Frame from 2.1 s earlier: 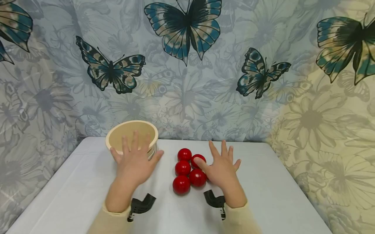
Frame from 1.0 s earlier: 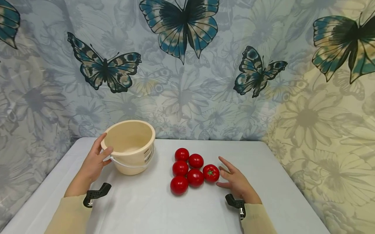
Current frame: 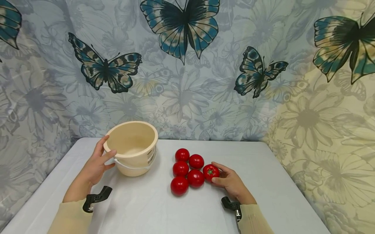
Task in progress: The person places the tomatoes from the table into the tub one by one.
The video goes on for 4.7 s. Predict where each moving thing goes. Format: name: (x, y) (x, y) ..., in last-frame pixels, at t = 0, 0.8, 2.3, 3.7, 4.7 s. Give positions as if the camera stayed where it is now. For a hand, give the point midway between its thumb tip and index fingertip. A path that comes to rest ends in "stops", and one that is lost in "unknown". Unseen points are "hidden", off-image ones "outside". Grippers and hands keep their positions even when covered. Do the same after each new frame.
cream plastic bucket: (132, 148) (133, 150) (134, 156) stops
red tomato with green stem: (211, 172) (212, 173) (218, 157) (153, 146) (137, 159)
left hand: (115, 142) (116, 141) (118, 148) stops
right hand: (216, 172) (217, 172) (227, 153) (156, 142) (153, 144)

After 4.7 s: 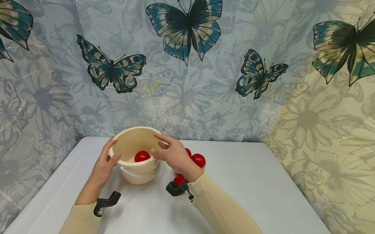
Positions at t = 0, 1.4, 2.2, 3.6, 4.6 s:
right hand: (157, 142) (216, 154) (215, 172) (203, 176) (210, 173)

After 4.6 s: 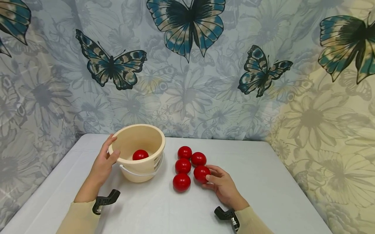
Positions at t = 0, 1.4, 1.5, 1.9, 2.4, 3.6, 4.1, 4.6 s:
red tomato: (202, 174) (195, 161) (189, 159) (169, 148) (155, 142) (151, 140) (149, 155) (149, 155)
right hand: (210, 172) (206, 157) (201, 154) (180, 143) (163, 137) (159, 136) (159, 137) (168, 144)

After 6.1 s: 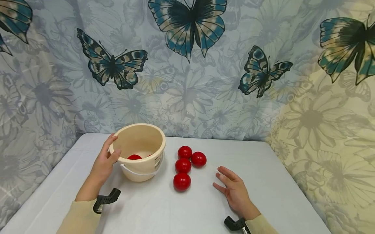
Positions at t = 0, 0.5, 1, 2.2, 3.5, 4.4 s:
red tomato: (199, 159) (199, 159) (199, 159) (198, 159) (202, 158) (207, 151)
right hand: (225, 172) (224, 171) (219, 164) (204, 157) (210, 155) (219, 147)

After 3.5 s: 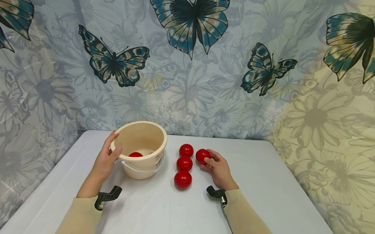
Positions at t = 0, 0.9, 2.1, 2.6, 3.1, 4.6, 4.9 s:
red tomato: (203, 157) (209, 149) (182, 140) (162, 125) (154, 124) (145, 148) (145, 148)
right hand: (211, 154) (221, 145) (193, 133) (170, 119) (161, 119) (211, 158) (213, 167)

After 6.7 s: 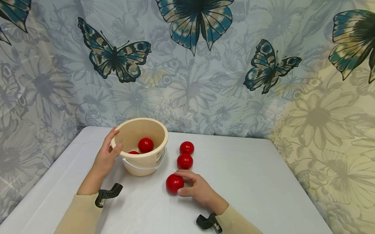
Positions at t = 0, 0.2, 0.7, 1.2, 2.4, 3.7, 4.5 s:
red tomato: (175, 183) (173, 184) (173, 184) (171, 184) (180, 176) (151, 124) (141, 152)
right hand: (180, 182) (178, 183) (172, 182) (169, 183) (180, 173) (150, 120) (148, 123)

